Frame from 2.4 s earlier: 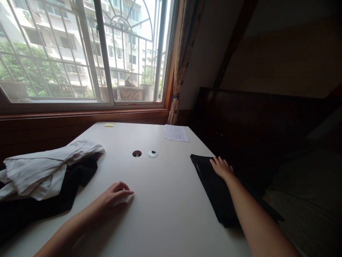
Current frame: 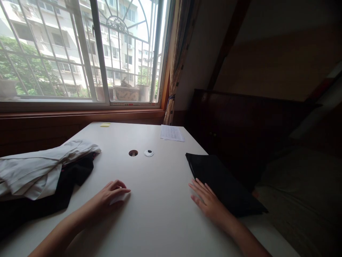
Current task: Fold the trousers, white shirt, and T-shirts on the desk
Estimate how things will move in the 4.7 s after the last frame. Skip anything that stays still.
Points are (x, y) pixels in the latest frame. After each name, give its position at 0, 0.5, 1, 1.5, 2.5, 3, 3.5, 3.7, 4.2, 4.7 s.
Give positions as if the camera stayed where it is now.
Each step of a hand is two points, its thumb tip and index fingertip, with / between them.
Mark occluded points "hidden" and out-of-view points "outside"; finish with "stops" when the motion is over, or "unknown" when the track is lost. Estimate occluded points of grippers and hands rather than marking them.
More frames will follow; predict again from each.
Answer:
white T-shirt: (40, 168) (40, 168) (40, 168) (40, 168) (40, 168) (40, 168) (43, 164) (42, 163) (33, 165) (82, 184)
right hand: (193, 195)/(188, 184) (205, 183)/(204, 174) (224, 186)/(226, 179) (201, 159)/(202, 151) (164, 183)/(165, 172) (150, 197)/(146, 183) (151, 195)/(146, 183) unknown

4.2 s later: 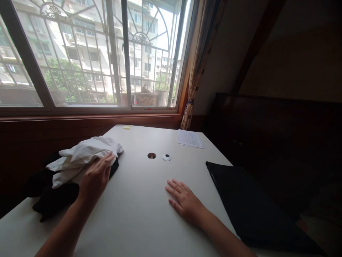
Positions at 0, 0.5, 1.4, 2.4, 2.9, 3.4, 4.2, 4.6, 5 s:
white T-shirt: (83, 158) (113, 179) (169, 189) (184, 184) (182, 176) (170, 186) (169, 193) (172, 205) (170, 205)
left hand: (111, 166)/(116, 156) (159, 219)/(168, 217) (153, 233)/(168, 204) (147, 193)/(153, 194) (133, 173)/(133, 177) (108, 158)/(107, 161) (130, 175)/(130, 177) (137, 192)/(135, 196) (136, 181)/(138, 188)
right hand: (169, 200)/(165, 187) (172, 201)/(169, 179) (215, 176)/(212, 170) (232, 173)/(228, 166) (240, 170)/(244, 164) (228, 173)/(232, 163) (182, 191)/(176, 182) (187, 184)/(187, 193) (187, 184)/(188, 193)

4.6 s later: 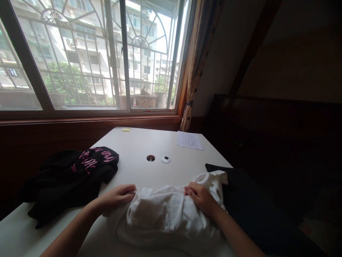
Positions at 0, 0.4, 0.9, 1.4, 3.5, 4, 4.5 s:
white T-shirt: (170, 210) (168, 210) (167, 211) (166, 212) (167, 225) (162, 202) (156, 178)
black T-shirt with pink lettering: (69, 181) (69, 181) (69, 182) (66, 180) (61, 175) stops
left hand: (135, 196)/(133, 200) (134, 184)/(136, 192) (103, 170)/(100, 162) (93, 171)/(93, 163) unknown
right hand: (186, 187)/(186, 197) (186, 187)/(187, 197) (186, 188)/(187, 196) (187, 188)/(188, 196) (238, 221)/(233, 210) unknown

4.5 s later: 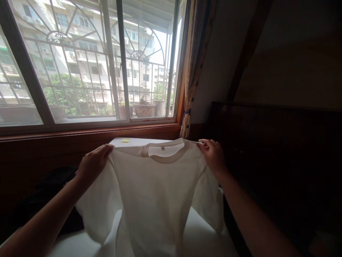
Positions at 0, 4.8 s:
white T-shirt: (156, 200) (154, 227)
right hand: (199, 145)/(200, 143) (214, 248)/outside

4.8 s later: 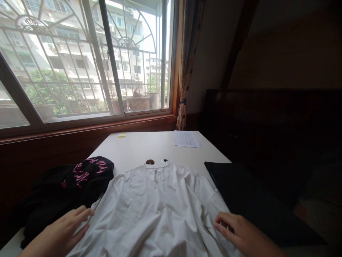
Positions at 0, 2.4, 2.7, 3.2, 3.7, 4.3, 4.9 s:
white T-shirt: (158, 213) (165, 203) (158, 201) (162, 205) (159, 199) stops
right hand: (214, 224)/(217, 232) (217, 158)/(217, 160) (210, 153)/(212, 156) (232, 162)/(229, 162) (171, 172)/(173, 164) (169, 164)/(172, 157) (172, 160)/(174, 154)

